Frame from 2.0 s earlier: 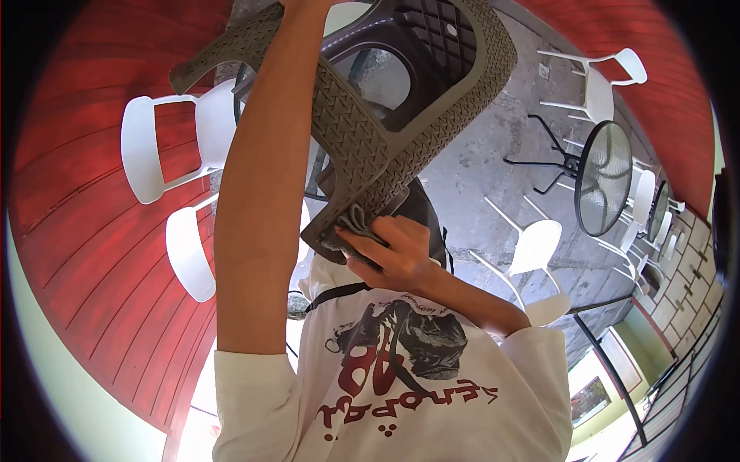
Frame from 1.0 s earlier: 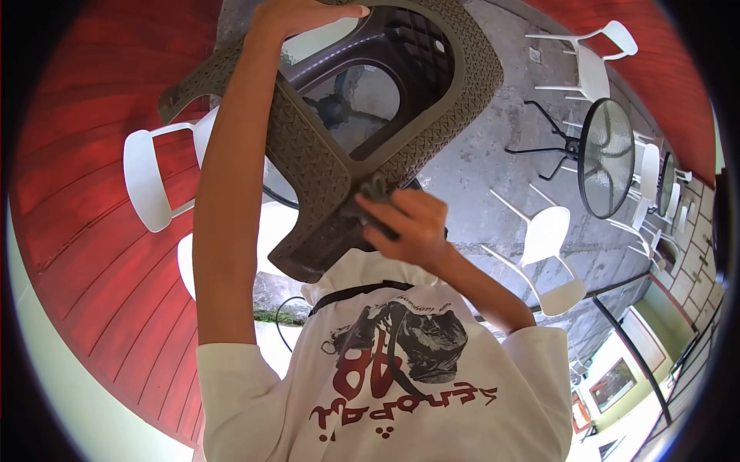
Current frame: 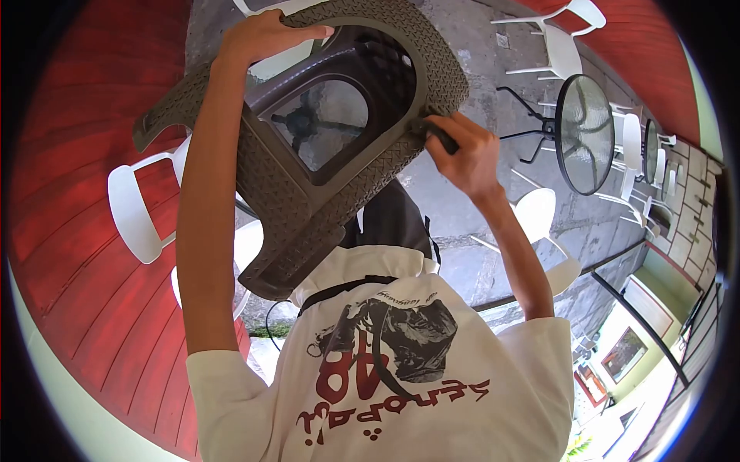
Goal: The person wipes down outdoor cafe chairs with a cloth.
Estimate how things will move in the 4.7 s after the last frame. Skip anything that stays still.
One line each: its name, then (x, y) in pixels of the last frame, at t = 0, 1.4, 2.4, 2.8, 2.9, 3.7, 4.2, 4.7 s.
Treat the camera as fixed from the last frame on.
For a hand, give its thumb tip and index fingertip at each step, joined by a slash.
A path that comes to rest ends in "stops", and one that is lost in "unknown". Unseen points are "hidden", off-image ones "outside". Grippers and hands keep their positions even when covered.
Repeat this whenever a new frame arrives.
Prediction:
brown woven-pattern plastic stool: (317, 139) (331, 120) (286, 128) (268, 151) (265, 153) (274, 151) (273, 161) (297, 163)
dark grey cleaning cloth: (435, 131) (391, 13) (276, 98) (201, 166) (251, 215) (285, 240) (274, 299) (282, 283)
left hand: (329, 34)/(291, 27) (324, 20)/(289, 23) (144, 127)/(145, 119) (145, 141)/(146, 121) (145, 142)/(147, 124) (143, 138)/(144, 118) (150, 129)/(147, 107) (161, 111)/(151, 101)
right hand: (432, 138)/(432, 126) (387, 23)/(378, 13) (297, 112)/(268, 101) (235, 178)/(199, 179) (281, 212)/(238, 219) (311, 259)/(272, 249) (297, 316)/(261, 311) (292, 300)/(265, 289)

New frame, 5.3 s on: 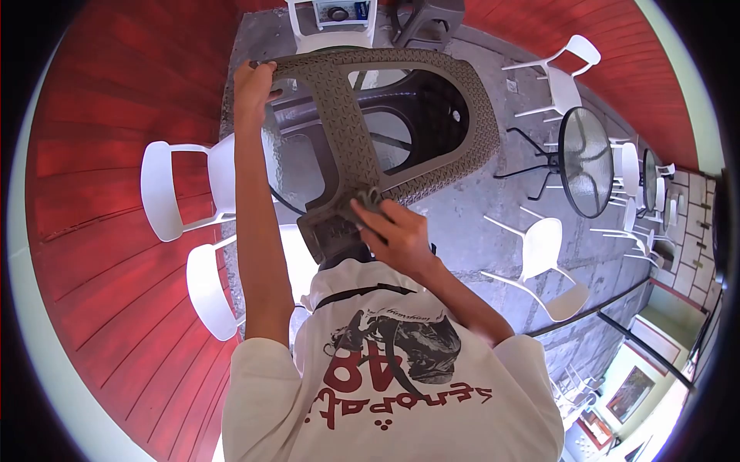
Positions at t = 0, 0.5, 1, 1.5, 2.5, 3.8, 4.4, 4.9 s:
brown woven-pattern plastic stool: (372, 141) (368, 141) (375, 126) (377, 127) (373, 118) (389, 116) stops
dark grey cleaning cloth: (362, 207) (342, 89) (354, 188) (332, 80) (326, 61) (289, 75) (322, 70) (295, 63)
left hand: (271, 62)/(271, 64) (274, 64)/(254, 59) (272, 64)/(254, 61) (272, 68)/(254, 65) (241, 72)/(248, 82) (261, 85)/(271, 74) (273, 79)/(271, 73) (274, 78)/(275, 75)
right hand: (368, 225)/(359, 200) (344, 109)/(330, 90) (372, 205)/(346, 190) (346, 109)/(327, 90) (327, 65)/(312, 54) (290, 85)/(276, 80) (330, 78)/(315, 74) (307, 73)/(297, 62)

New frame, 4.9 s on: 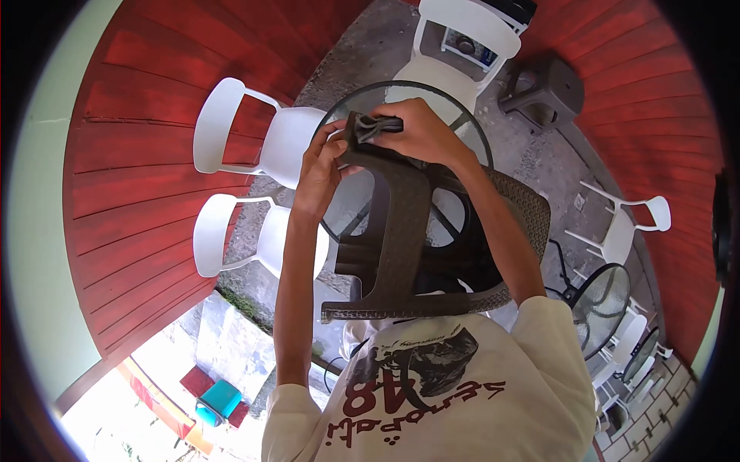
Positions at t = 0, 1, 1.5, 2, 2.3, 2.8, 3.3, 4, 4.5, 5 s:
brown woven-pattern plastic stool: (425, 229) (432, 217) (435, 219) (427, 211) (430, 211) (431, 220) (435, 224) (443, 218) (444, 220) (439, 224)
dark grey cleaning cloth: (372, 127) (431, 168) (406, 134) (421, 147) (369, 143) (409, 151) (380, 141) (466, 165) (424, 148) (526, 196)
left hand: (342, 138)/(348, 125) (338, 142)/(353, 157) (337, 148)/(357, 157) (331, 158)/(352, 165) (337, 159)/(351, 160) (335, 167)/(349, 160) (334, 163)/(346, 154) (339, 149)/(354, 155) (336, 143)/(353, 142) (333, 136)/(352, 138)
right hand: (376, 146)/(376, 124) (450, 171)/(431, 157) (399, 143)/(404, 136) (421, 155)/(427, 138) (374, 153)/(377, 137) (413, 155)/(414, 138) (385, 153)/(391, 137) (468, 166)/(476, 153) (429, 160)/(442, 146) (526, 197)/(530, 186)

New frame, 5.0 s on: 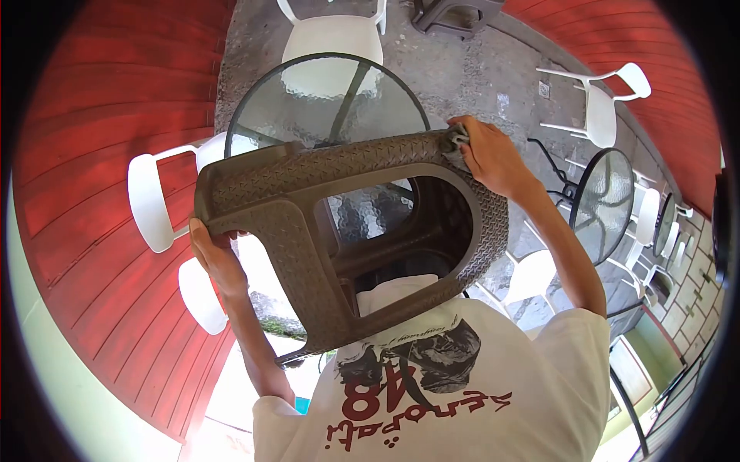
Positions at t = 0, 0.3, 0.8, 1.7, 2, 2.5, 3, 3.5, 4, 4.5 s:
brown woven-pattern plastic stool: (353, 233) (358, 238) (343, 223) (348, 229) (348, 229) (347, 228) (358, 233) (337, 235) (323, 235) (313, 238)
dark grey cleaning cloth: (456, 142) (450, 147) (433, 142) (470, 166) (464, 161) (442, 277) (456, 167) (400, 151) (265, 159) (278, 231)
left hand: (188, 220)/(213, 200) (208, 237)/(245, 219) (286, 215)/(221, 177) (281, 225)/(223, 183) (279, 219)/(221, 178) (280, 221)/(221, 177) (277, 218)/(212, 189) (276, 224)/(209, 195) (251, 231)/(216, 192) (243, 221)/(217, 191)
right hand: (456, 143)/(456, 126) (451, 149)/(457, 138) (430, 148)/(441, 140) (472, 174)/(479, 156) (468, 171)/(473, 155) (448, 277)/(455, 260) (457, 175)/(467, 159) (397, 164)/(402, 143) (280, 169)/(275, 150) (287, 247)/(289, 232)

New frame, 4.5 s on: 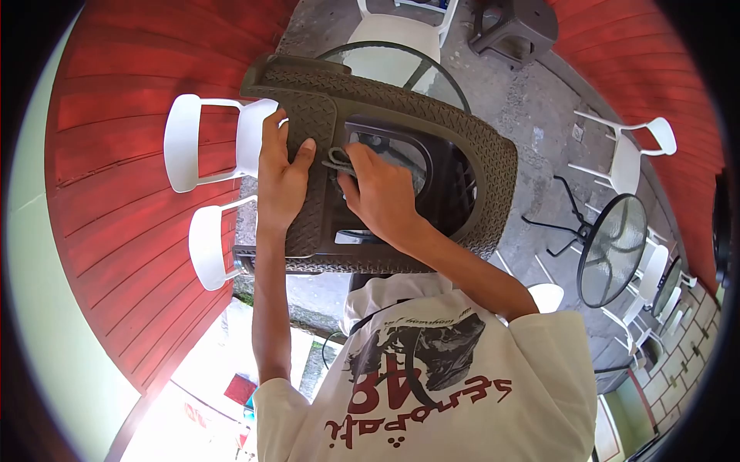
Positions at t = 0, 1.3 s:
brown woven-pattern plastic stool: (370, 176) (381, 193)
dark grey cleaning cloth: (340, 161) (389, 250)
right hand: (342, 179)/(351, 162) (388, 259)/(400, 251)

